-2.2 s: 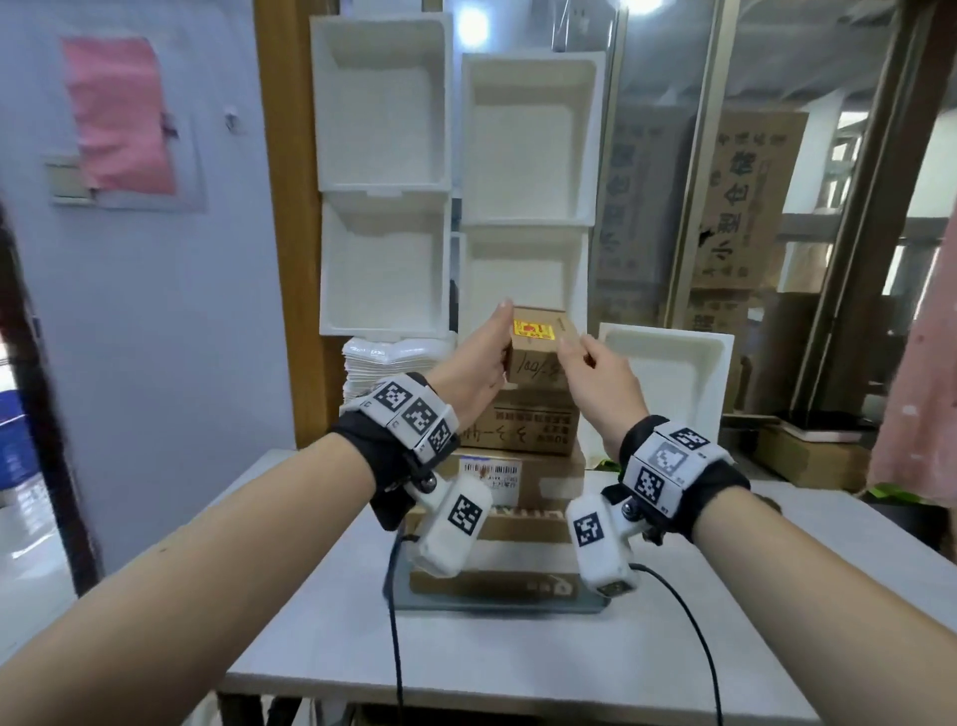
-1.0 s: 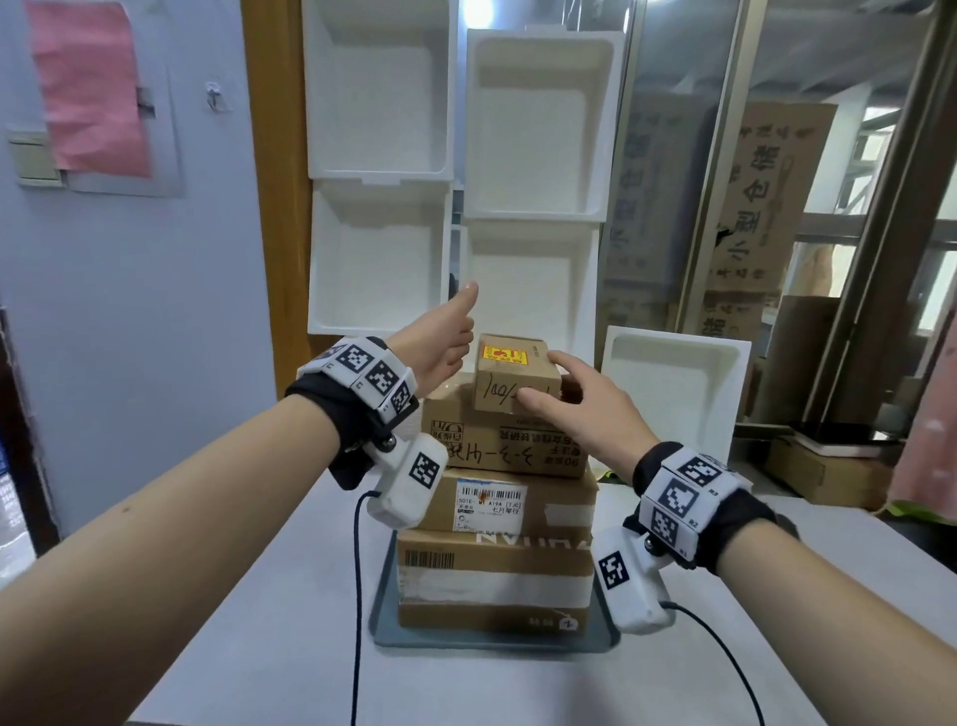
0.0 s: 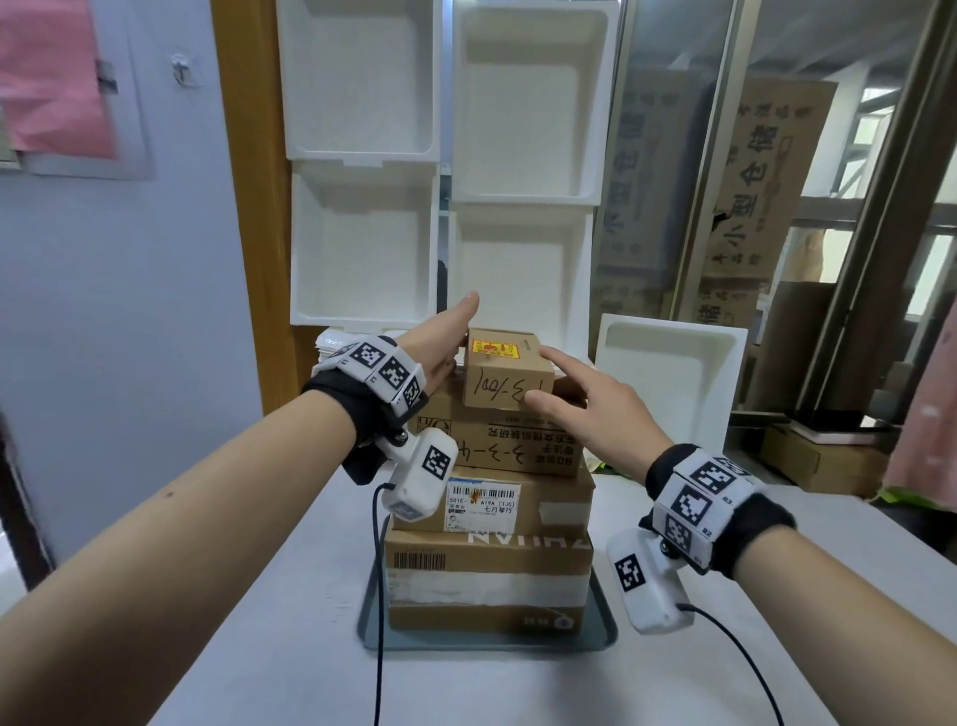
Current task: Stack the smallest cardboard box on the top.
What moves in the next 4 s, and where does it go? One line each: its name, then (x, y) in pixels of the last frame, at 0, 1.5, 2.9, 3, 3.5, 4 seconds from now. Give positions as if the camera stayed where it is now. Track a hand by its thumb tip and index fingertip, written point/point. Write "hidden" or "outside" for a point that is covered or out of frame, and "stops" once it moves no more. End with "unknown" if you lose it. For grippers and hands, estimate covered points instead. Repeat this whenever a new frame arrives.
left hand: (477, 296)/(465, 334) (440, 288)/(434, 327) (448, 294)/(435, 331) (450, 296)/(435, 333) (415, 292)/(410, 330) (372, 356)/(380, 393)
right hand: (525, 384)/(535, 342) (549, 328)/(555, 344) (543, 320)/(543, 340) (542, 326)/(536, 355) (554, 315)/(563, 321) (608, 351)/(597, 366)

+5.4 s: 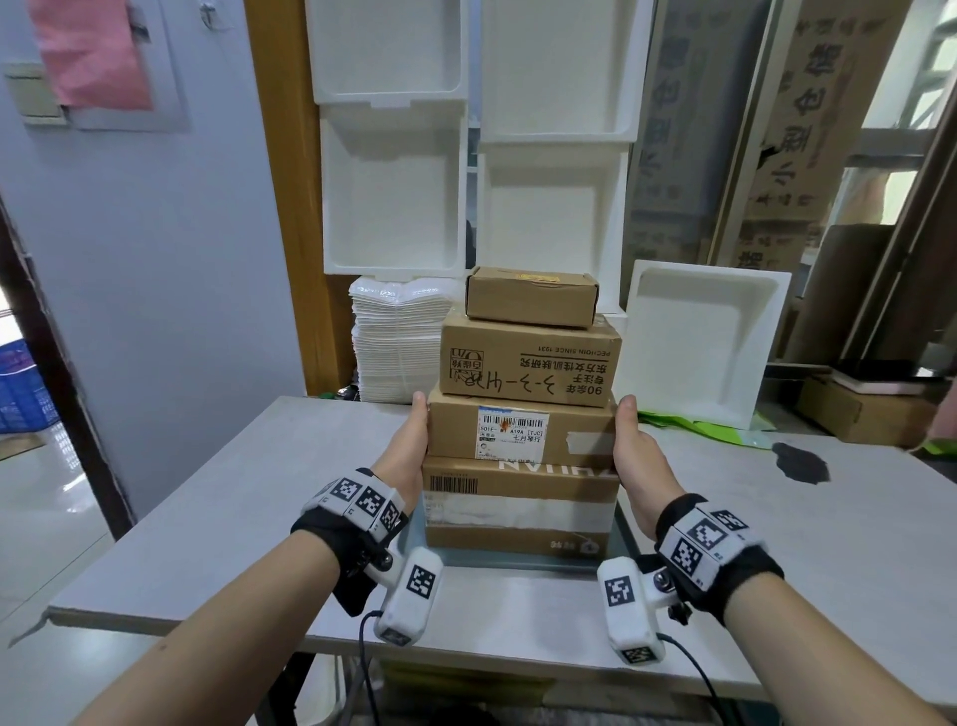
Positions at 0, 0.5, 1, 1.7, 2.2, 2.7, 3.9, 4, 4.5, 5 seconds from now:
left hand: (422, 393)/(467, 413) (423, 394)/(469, 412) (419, 393)/(468, 410) (420, 384)/(468, 400) (425, 337)/(472, 359) (425, 323)/(449, 347) (380, 315)/(407, 341) (373, 348)/(399, 375) (384, 439)/(405, 471) (407, 438)/(439, 466)
right hand: (629, 397)/(587, 421) (628, 388)/(588, 415) (628, 391)/(588, 410) (626, 378)/(592, 392) (624, 347)/(592, 364) (625, 335)/(593, 353) (655, 303)/(635, 330) (661, 330)/(639, 357) (643, 432)/(617, 469) (649, 456)/(620, 487)

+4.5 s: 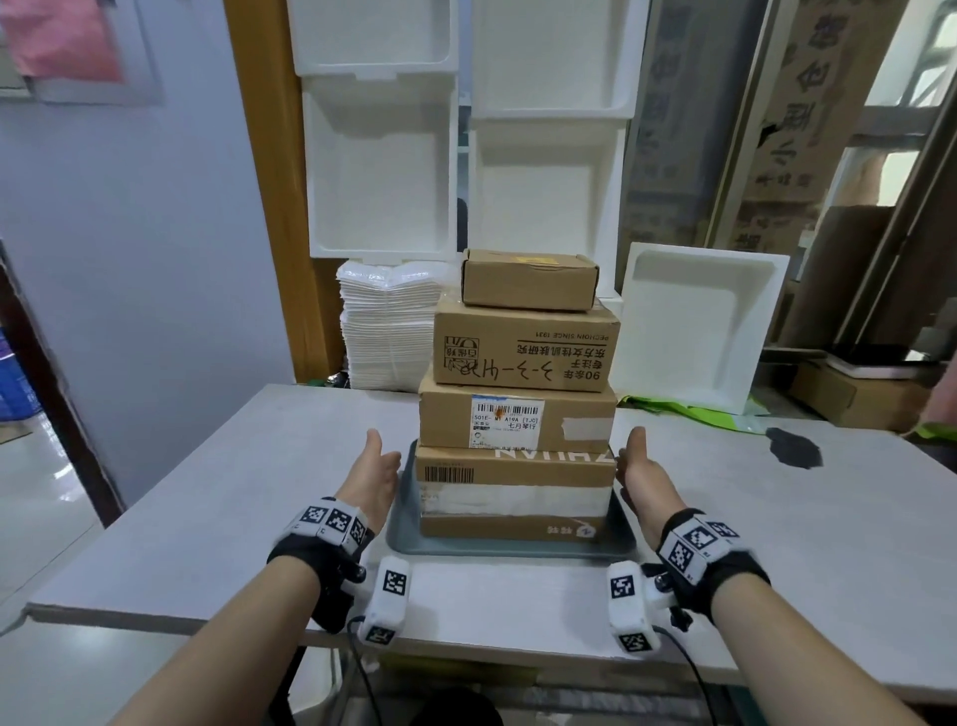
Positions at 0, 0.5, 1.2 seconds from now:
left hand: (373, 428)/(395, 460) (397, 427)/(430, 455) (410, 415)/(431, 443)
right hand: (638, 420)/(611, 456) (644, 444)/(613, 475) (652, 435)/(625, 463)

